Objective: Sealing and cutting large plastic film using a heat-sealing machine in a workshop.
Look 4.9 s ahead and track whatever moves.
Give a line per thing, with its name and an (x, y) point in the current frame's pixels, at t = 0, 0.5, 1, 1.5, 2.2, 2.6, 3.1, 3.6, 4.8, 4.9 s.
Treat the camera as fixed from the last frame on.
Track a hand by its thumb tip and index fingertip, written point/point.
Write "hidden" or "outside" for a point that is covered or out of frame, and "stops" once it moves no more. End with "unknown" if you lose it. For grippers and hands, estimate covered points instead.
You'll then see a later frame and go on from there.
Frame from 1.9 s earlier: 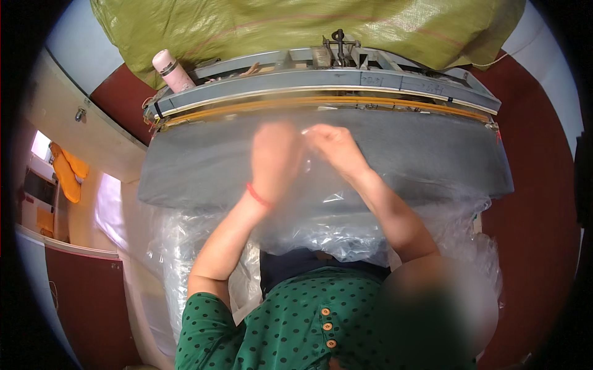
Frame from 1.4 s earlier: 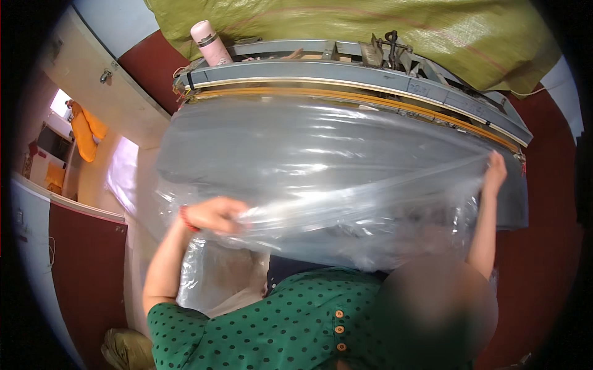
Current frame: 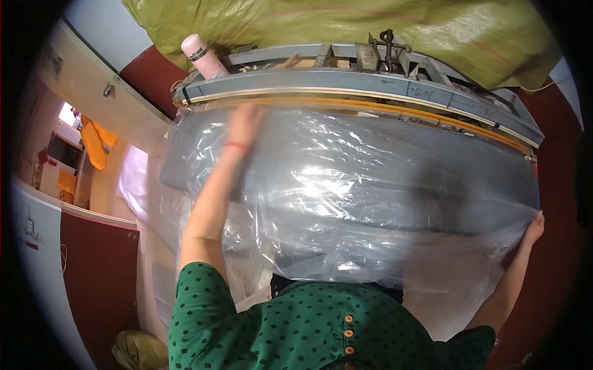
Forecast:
large clear plastic film: (343, 199) (360, 210) (377, 180) (379, 188) (375, 183) (334, 188) (314, 200) (381, 212) (377, 204) (376, 206)
left hand: (264, 111)/(259, 111) (289, 122)/(283, 121) (188, 59)/(200, 63) (215, 104)/(217, 110) (212, 107)/(214, 105) (190, 129)/(188, 129) (167, 134)/(167, 133) (269, 254)/(264, 230) (278, 119)/(278, 123) (275, 122)/(271, 124)
right hand: (539, 211)/(538, 213) (540, 259)/(538, 256) (558, 193)/(555, 190) (519, 143)/(517, 146) (526, 149)/(523, 149) (380, 106)/(387, 88) (452, 148)/(454, 150) (511, 203)/(512, 206) (512, 199)/(512, 201) (511, 199)/(513, 201)

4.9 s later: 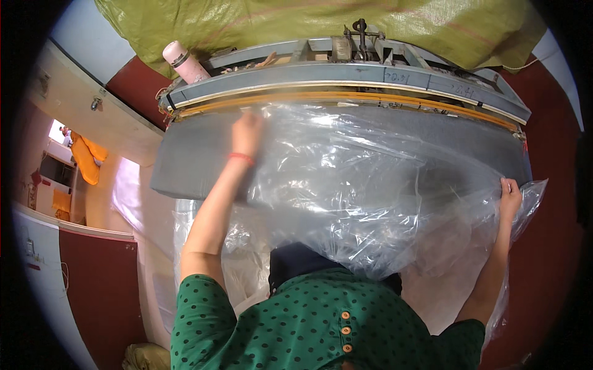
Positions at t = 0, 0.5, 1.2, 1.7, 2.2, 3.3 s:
large clear plastic film: (366, 194) (370, 198) (377, 217) (378, 217) (377, 209) (354, 181)
left hand: (260, 119)/(257, 121) (287, 142)/(283, 122) (286, 143)/(281, 128) (294, 153)/(293, 141) (287, 120)/(281, 118) (224, 115)/(225, 119)
right hand: (504, 180)/(506, 182) (508, 186)/(509, 190) (509, 223)/(508, 226) (509, 223)/(507, 227) (523, 202)/(521, 204) (482, 120)/(482, 125)

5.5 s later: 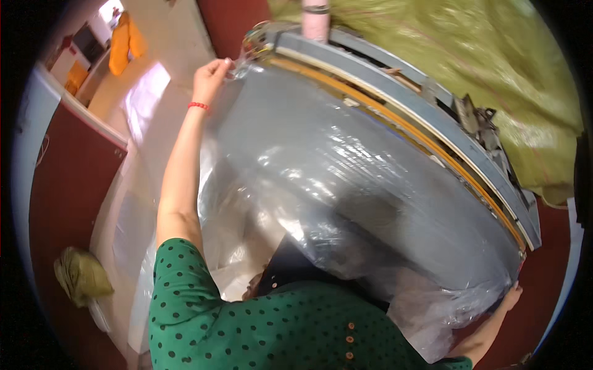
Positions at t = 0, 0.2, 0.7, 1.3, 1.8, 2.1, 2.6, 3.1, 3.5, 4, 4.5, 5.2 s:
large clear plastic film: (334, 199) (285, 196) (273, 190) (238, 216) (242, 221) (227, 228) (244, 174) (281, 195) (368, 217) (444, 258) (448, 277) (446, 272)
left hand: (228, 69)/(231, 69) (185, 139)/(188, 138) (142, 178)/(141, 178) (185, 234)/(181, 231) (203, 177)/(202, 167) (190, 165)/(188, 165) (42, 176)/(34, 166) (178, 269)/(176, 261) (322, 154)/(323, 143) (461, 206)/(490, 160) (491, 240)/(499, 224) (425, 231)/(426, 231)
right hand: (517, 279)/(519, 284) (518, 276)/(519, 280) (513, 199)/(514, 196) (240, 169)/(237, 168) (253, 180)/(260, 177) (237, 199)/(234, 167) (499, 68)/(496, 50) (408, 157)/(395, 143) (459, 191)/(456, 175) (499, 247)/(505, 240) (501, 260)/(498, 241) (499, 277)/(499, 277)

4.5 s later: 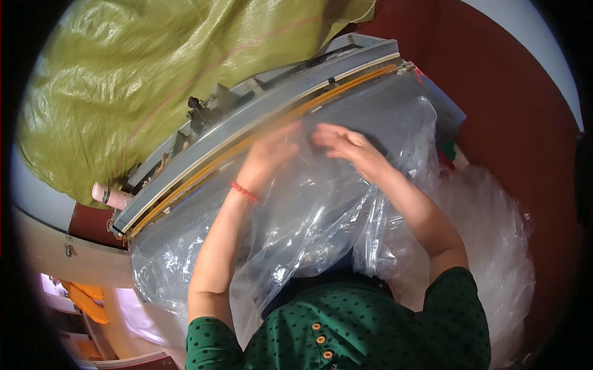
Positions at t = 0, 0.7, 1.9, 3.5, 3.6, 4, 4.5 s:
large clear plastic film: (310, 217) (341, 196) (245, 255) (271, 206) (268, 205) (268, 197) (251, 208)
left hand: (299, 148)/(297, 126) (274, 208)/(275, 207) (128, 286)/(128, 284) (138, 236)/(141, 239) stops
right hand: (333, 138)/(322, 128) (407, 115)/(408, 115) (420, 89)/(426, 90) (391, 70)/(396, 73) (385, 67)/(390, 70) (388, 68)/(394, 69) (389, 62)/(394, 64)

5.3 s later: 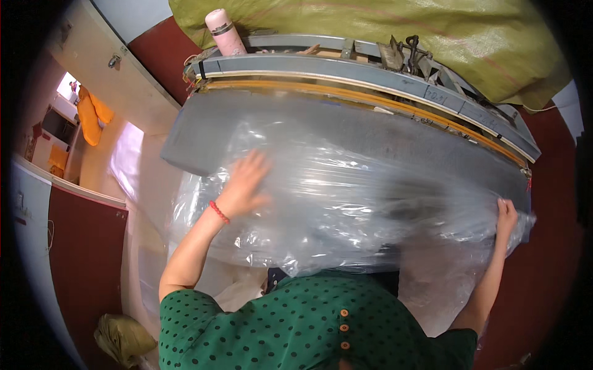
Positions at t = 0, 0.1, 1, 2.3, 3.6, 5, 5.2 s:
large clear plastic film: (347, 203) (346, 207) (340, 203) (346, 205) (358, 195) (368, 185) (399, 193)
left hand: (270, 189)/(267, 157) (272, 196)/(271, 160) (223, 123)/(224, 120) (230, 144)/(234, 138) (260, 104)/(255, 98) (222, 97)/(223, 95) (196, 126)/(194, 120)
right hand: (502, 200)/(502, 204) (506, 211)/(506, 216) (513, 210)/(514, 215) (512, 208)/(513, 212) (520, 216)/(517, 219) (531, 202)/(539, 205) (520, 250)/(520, 260)

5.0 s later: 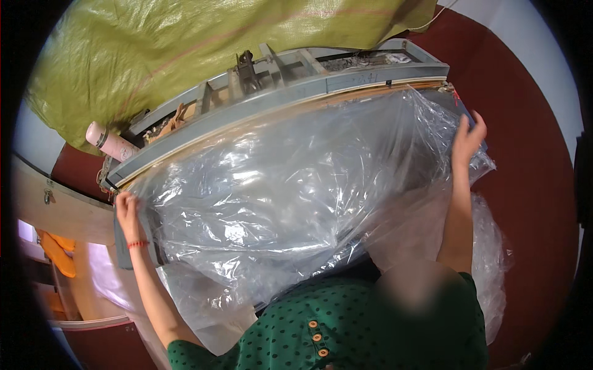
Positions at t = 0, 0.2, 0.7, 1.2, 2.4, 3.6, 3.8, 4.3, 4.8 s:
large clear plastic film: (292, 199) (303, 202) (315, 237) (214, 262) (243, 273) (271, 245) (281, 239) (305, 237) (242, 264)
left hand: (132, 197)/(132, 195) (123, 236)/(119, 232) (291, 275)/(290, 270) (113, 286)/(106, 272) (214, 235)/(209, 238) (239, 258)/(230, 250) (234, 241)/(224, 232) (270, 280)/(268, 273) (88, 261)/(88, 259)
right hand: (465, 116)/(477, 113) (485, 161)/(492, 169) (462, 90)/(460, 85) (198, 147)/(204, 144) (228, 239)/(223, 231) (302, 123)/(300, 133) (310, 124)/(307, 134) (373, 115)/(369, 116) (496, 135)/(496, 136)

